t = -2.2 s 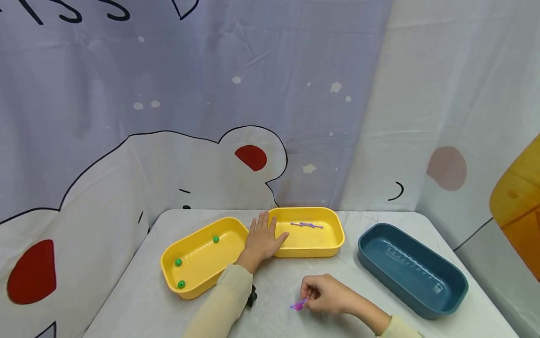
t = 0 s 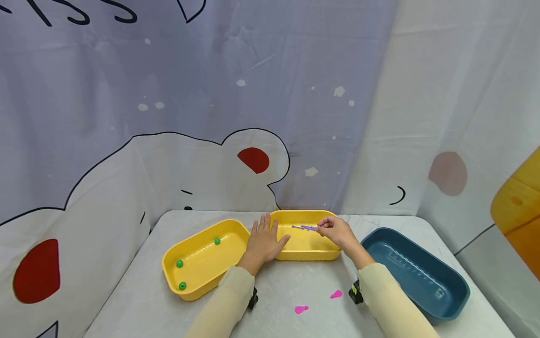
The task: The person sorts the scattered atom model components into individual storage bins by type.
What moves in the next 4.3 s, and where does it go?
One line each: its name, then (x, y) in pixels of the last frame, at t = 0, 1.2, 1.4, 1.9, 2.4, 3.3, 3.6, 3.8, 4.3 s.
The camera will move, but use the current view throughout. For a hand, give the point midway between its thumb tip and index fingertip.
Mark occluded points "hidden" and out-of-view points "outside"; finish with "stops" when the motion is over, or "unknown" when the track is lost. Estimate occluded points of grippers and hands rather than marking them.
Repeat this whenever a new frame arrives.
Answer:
right hand: (315, 227) (331, 222) (341, 223) (362, 234) (391, 248) (421, 264) (426, 269) stops

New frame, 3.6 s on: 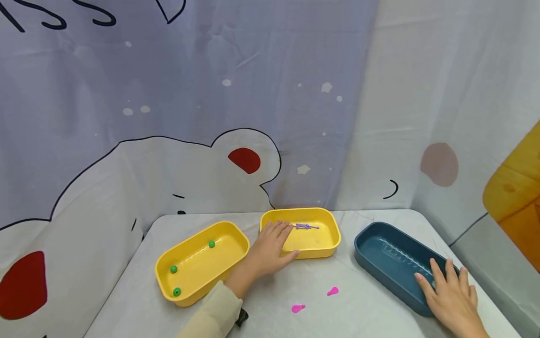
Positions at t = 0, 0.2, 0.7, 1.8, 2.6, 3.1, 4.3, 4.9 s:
pink teardrop-shaped model piece: (298, 308) (298, 308) (298, 308) (298, 308) (299, 307) (302, 312) (323, 294) (344, 283)
left hand: (292, 236) (296, 242) (298, 269) (294, 304) (293, 307) (295, 309) (315, 290) (335, 281)

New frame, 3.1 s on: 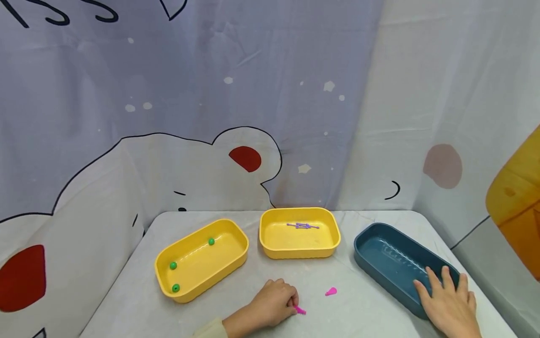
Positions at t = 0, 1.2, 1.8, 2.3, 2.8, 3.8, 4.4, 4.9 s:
pink teardrop-shaped model piece: (300, 311) (321, 294) (342, 283) (352, 274) (359, 264) (378, 244) (380, 247) (382, 256)
left hand: (293, 308) (313, 289) (333, 281) (343, 272) (350, 262) (369, 243) (373, 234) (371, 238)

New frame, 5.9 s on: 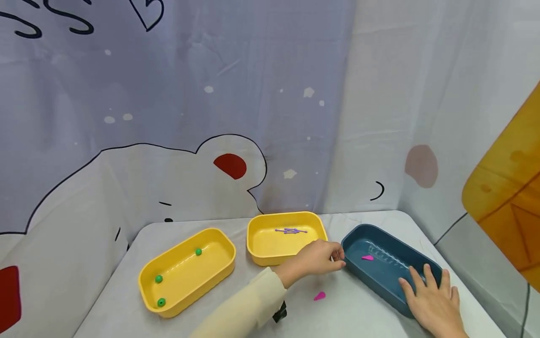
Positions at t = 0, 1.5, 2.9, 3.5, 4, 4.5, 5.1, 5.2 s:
pink teardrop-shaped model piece: (320, 296) (320, 296) (323, 294) (335, 292) (345, 283) (362, 274) (379, 260) (383, 259)
left hand: (339, 261) (309, 295) (315, 295) (326, 288) (336, 278) (354, 270) (371, 257) (374, 256)

